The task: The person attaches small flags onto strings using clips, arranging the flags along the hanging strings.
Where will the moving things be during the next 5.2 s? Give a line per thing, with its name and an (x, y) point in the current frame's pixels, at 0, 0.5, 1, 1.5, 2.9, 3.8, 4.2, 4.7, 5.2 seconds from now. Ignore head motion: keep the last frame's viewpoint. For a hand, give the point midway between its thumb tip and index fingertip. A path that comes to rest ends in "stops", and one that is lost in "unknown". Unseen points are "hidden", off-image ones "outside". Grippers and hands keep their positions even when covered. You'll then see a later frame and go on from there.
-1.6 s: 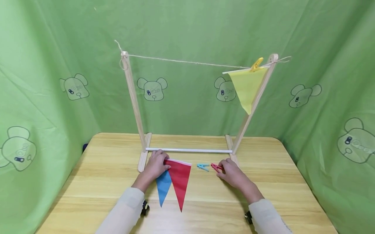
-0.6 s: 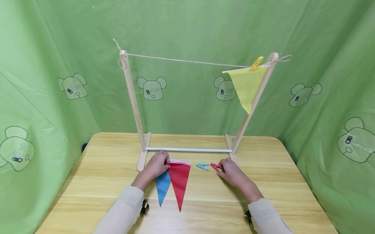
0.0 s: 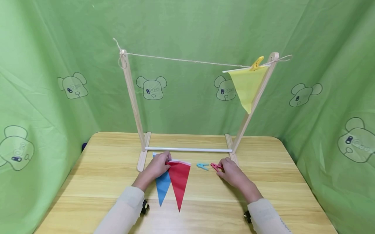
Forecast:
red triangular flag: (179, 179) (180, 178) (181, 178) (181, 177) (180, 174) (180, 166) (180, 161) (181, 153) (183, 148)
red plastic clip: (216, 166) (216, 166) (216, 166) (216, 166) (217, 166) (222, 154) (223, 150) (224, 141) (224, 134)
left hand: (180, 162) (180, 164) (181, 163) (181, 161) (183, 155) (183, 150) (183, 145) (183, 140) (185, 136)
right hand: (227, 169) (227, 169) (226, 169) (226, 169) (229, 167) (233, 155) (234, 150) (236, 142) (236, 136)

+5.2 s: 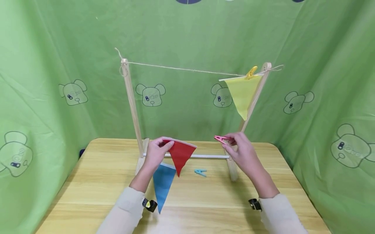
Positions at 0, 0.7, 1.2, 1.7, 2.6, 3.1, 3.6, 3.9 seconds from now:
red triangular flag: (180, 153) (184, 146) (186, 139) (189, 133) (194, 123) (194, 117) (194, 112) (195, 108)
red plastic clip: (221, 139) (223, 131) (223, 124) (225, 118) (228, 102) (228, 93) (230, 84) (230, 78)
left hand: (182, 141) (185, 134) (186, 127) (189, 121) (193, 111) (193, 104) (192, 98) (193, 95)
right hand: (233, 141) (236, 132) (236, 127) (239, 120) (243, 104) (243, 95) (245, 84) (245, 79)

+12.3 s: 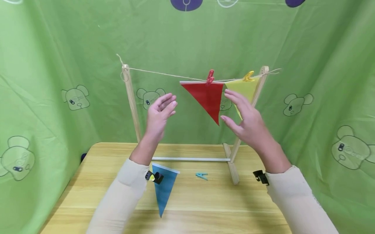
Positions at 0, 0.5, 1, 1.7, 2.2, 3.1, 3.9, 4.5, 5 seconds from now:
left hand: (184, 99) (179, 108) (176, 119) (172, 133) (171, 142) (171, 156) (168, 163) (168, 164) (168, 168)
right hand: (232, 106) (230, 118) (228, 131) (221, 145) (217, 152) (214, 164) (211, 173) stops

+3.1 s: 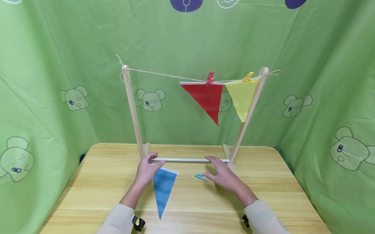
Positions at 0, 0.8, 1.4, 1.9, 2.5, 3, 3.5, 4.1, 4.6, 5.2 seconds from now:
left hand: (171, 157) (168, 163) (168, 165) (168, 169) (168, 168) (169, 168) (167, 166) (168, 166) (169, 172) (170, 170)
right hand: (213, 164) (211, 174) (210, 175) stops

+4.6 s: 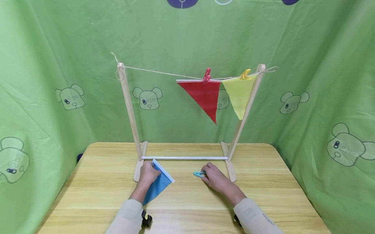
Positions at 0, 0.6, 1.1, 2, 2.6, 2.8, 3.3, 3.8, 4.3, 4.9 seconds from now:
blue triangular flag: (158, 184) (160, 184) (162, 183) (162, 182) (163, 181) (163, 180) (163, 177) (164, 174) (165, 170) (165, 165)
blue plastic clip: (199, 174) (199, 174) (199, 174) (202, 170) (202, 169) (202, 167) (203, 166) (202, 165) (203, 159) (203, 154)
left hand: (167, 171) (168, 169) (171, 166) (172, 164) (172, 163) (172, 162) (172, 160) (171, 157) (171, 154) (171, 149)
right hand: (211, 174) (211, 174) (211, 174) (211, 171) (211, 169) (213, 168) (213, 166) (214, 165) (214, 160) (214, 154)

